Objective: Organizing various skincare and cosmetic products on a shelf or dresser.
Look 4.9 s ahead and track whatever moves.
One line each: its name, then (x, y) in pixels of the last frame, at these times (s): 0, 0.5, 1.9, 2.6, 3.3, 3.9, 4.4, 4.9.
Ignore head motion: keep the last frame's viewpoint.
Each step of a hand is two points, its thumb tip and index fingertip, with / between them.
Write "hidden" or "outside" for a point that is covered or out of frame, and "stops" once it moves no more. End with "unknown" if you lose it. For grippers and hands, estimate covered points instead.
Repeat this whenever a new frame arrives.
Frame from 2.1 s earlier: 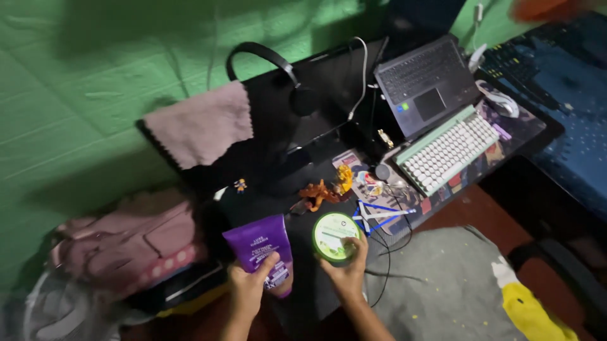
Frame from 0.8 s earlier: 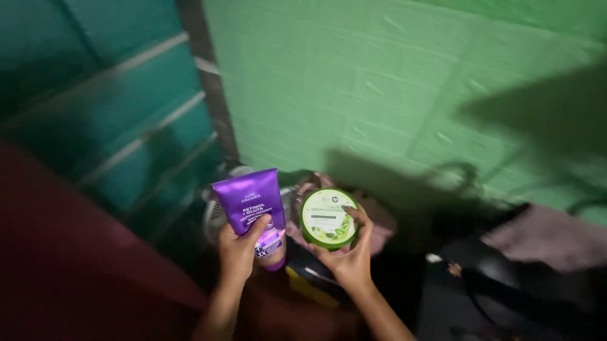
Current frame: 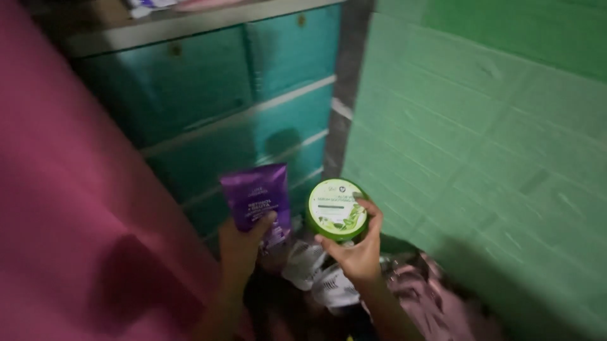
purple lotion tube: (260, 207) (222, 177) (189, 185) (177, 174) (172, 172) (212, 177) (243, 178) (263, 168)
green aloe gel jar: (339, 209) (289, 162) (259, 152) (256, 137) (256, 138) (259, 139) (275, 142) (256, 147)
left hand: (271, 217)/(265, 213) (234, 183)/(231, 179) (201, 186)/(198, 183) (189, 174)/(184, 170) (187, 172)/(183, 167) (193, 163)/(209, 157) (226, 158)/(243, 153) (214, 154)/(242, 149)
right hand: (317, 239)/(356, 202) (280, 191)/(304, 150) (251, 184)/(275, 135) (247, 171)/(274, 119) (247, 171)/(276, 117) (252, 175)/(273, 125) (273, 175)/(266, 155) (274, 162)/(273, 156)

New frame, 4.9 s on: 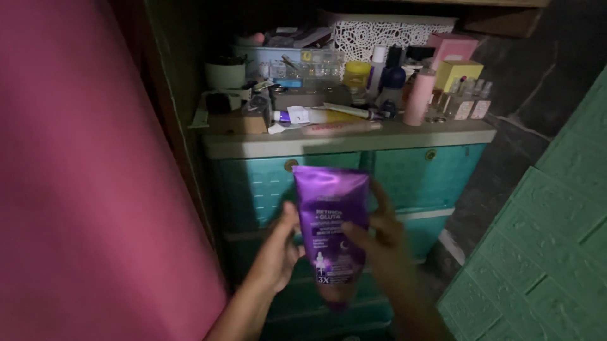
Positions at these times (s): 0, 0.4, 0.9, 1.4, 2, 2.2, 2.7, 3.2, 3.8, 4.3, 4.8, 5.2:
purple lotion tube: (333, 232) (366, 212) (417, 169) (498, 101) (489, 24) outside outside outside outside outside outside outside
green aloe gel jar: (330, 209) (316, 210) (344, 188) (373, 168) (366, 148) (361, 155) (360, 160) (362, 161) (365, 157) (368, 159) (375, 161) (419, 185)
left hand: (289, 207)/(315, 208) (316, 222)/(329, 204) (336, 219)/(347, 187) (368, 181)/(372, 155) (351, 156)/(353, 133) (348, 163)/(350, 139) (346, 167)/(349, 147) (347, 167)/(350, 146) (349, 165)/(353, 145) (351, 165)/(355, 145) (358, 171)/(363, 149) (402, 195)/(406, 172)
right hand: (346, 229)/(346, 222) (381, 206)/(378, 197) (429, 173)/(421, 165) (502, 97)/(499, 88) outside outside outside outside outside outside (425, 3)/outside (446, 138)/(445, 116)

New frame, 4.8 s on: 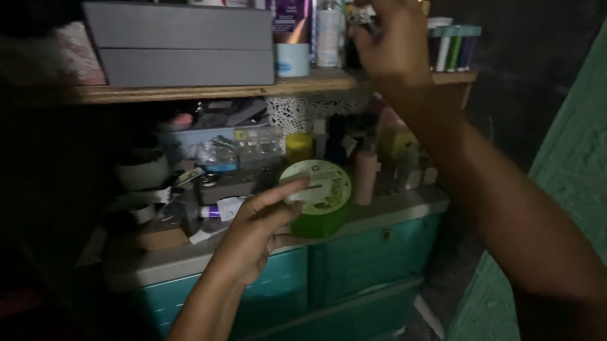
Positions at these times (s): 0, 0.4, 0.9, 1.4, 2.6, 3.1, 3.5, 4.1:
green aloe gel jar: (316, 197) (364, 225) (396, 235) (412, 239) (456, 239) (453, 241) (440, 230) (395, 219)
small metal trinket: hidden hidden (405, 168) (405, 168) hidden hidden hidden (258, 139)
left hand: (295, 209)/(304, 183) (344, 237)/(352, 209) (376, 245)/(389, 221) (386, 237)/(396, 217) (412, 178)/(408, 179) (414, 176)/(412, 178) (399, 159)/(400, 157) (253, 144)/(256, 141)
right hand: (358, 29)/(364, 4) (393, 170)/(392, 146) (400, 278)/(404, 205) (405, 267)/(418, 214) (451, 263)/(467, 219) (450, 261)/(465, 218) (435, 252)/(450, 207) (391, 242)/(403, 196)

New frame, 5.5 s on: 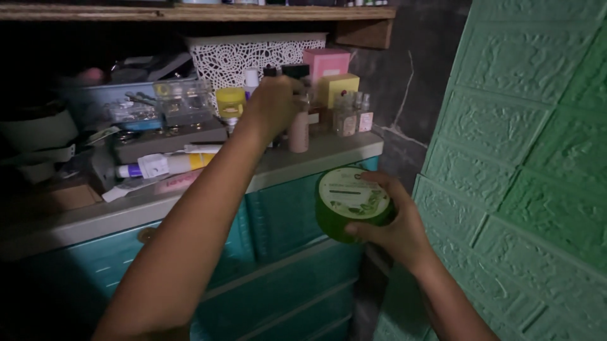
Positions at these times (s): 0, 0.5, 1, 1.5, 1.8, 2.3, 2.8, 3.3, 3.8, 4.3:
green aloe gel jar: (354, 204) (355, 204) (356, 202) (352, 200) (349, 200) (354, 198) (366, 199) (366, 198) (367, 195) (362, 189)
pink cylindrical bottle: (299, 128) (309, 125) (318, 120) (325, 106) stops
blue-capped roll-on deodorant: (282, 105) (282, 105) (282, 105) (282, 105) (277, 120) (292, 113) (313, 114) (309, 101) stops
cream squeeze tube: hidden hidden hidden hidden hidden hidden hidden hidden (307, 108) (310, 89)
left hand: (304, 104)/(303, 93) (314, 116)/(311, 90) (324, 111)/(324, 90) (296, 89)/(291, 73) (294, 111)/(283, 94) (311, 109)/(292, 88) (324, 114)/(320, 90) (316, 105)/(309, 90) (302, 96)/(302, 91) (305, 120)/(302, 111)
right hand: (348, 230)/(362, 178) (349, 230)/(362, 179) (351, 228)/(363, 179) (347, 226)/(361, 175) (343, 226)/(357, 175) (347, 223)/(362, 174) (361, 223)/(375, 176) (361, 222)/(375, 176) (362, 217)/(378, 173) (354, 209)/(376, 167)

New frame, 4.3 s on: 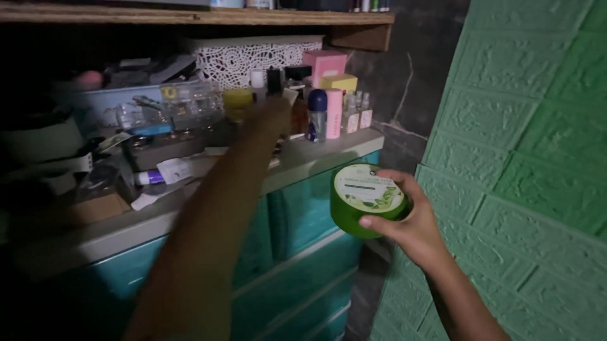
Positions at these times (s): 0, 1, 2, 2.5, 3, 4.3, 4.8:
green aloe gel jar: (368, 199) (364, 202) (359, 174) (362, 162) (358, 163) (322, 152) (299, 151)
cream squeeze tube: (289, 99) (289, 104) (286, 64) (302, 119) (264, 140) (263, 147) (262, 147)
thin white cosmetic pencil: (296, 136) (282, 83) (287, 99) (293, 119) (266, 145) (261, 164) (239, 165)
left hand: (286, 130)/(281, 121) (279, 103)/(273, 97) (295, 87)/(274, 66) (288, 144)/(279, 115) (253, 178)/(248, 139) (253, 185)/(246, 147) (258, 185)/(248, 140)
right hand: (363, 220)/(379, 176) (360, 221)/(376, 174) (352, 178)/(371, 149) (354, 164)/(376, 141) (340, 164)/(364, 142) (307, 148)/(334, 130) (302, 152)/(318, 133)

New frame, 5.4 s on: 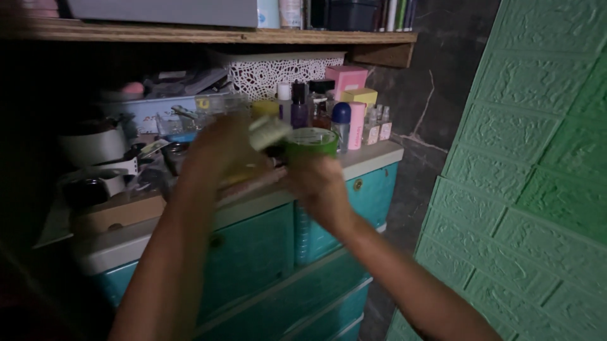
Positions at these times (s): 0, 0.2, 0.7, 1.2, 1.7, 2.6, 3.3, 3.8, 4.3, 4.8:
pink squeeze tube: (250, 185) (250, 185) (236, 200) (331, 111) (305, 100) (301, 111) (291, 106) stops
cream squeeze tube: (268, 134) (261, 112) (268, 119) (279, 118) (275, 110) (273, 113) (291, 115) (309, 116) (308, 123) (306, 124)
thin white cosmetic pencil: (259, 123) (249, 103) (257, 112) (268, 99) (260, 100) (254, 102) (255, 99) (257, 105) (243, 113) (244, 114)
slim white tube with purple cap: (251, 169) (251, 169) (251, 169) (251, 169) (251, 169) (251, 169) (251, 169) (251, 169) (251, 169) (229, 168)
left hand: (276, 171)/(257, 130) (277, 144)/(252, 107) (283, 150)/(260, 122) (286, 105)/(280, 118) (281, 115)/(273, 110) (280, 120)/(270, 113) (277, 108)/(279, 117) (260, 122)/(252, 119) (243, 123)/(235, 125) (237, 126)/(231, 124)
right hand: (292, 183)/(292, 178) (258, 200)/(246, 181) (256, 208)/(245, 197) (321, 126)/(329, 118) (300, 113)/(315, 103) (306, 99)/(315, 101) (311, 114)/(303, 104) (314, 111)/(319, 100) (311, 119)/(314, 108) (248, 181)/(238, 165)

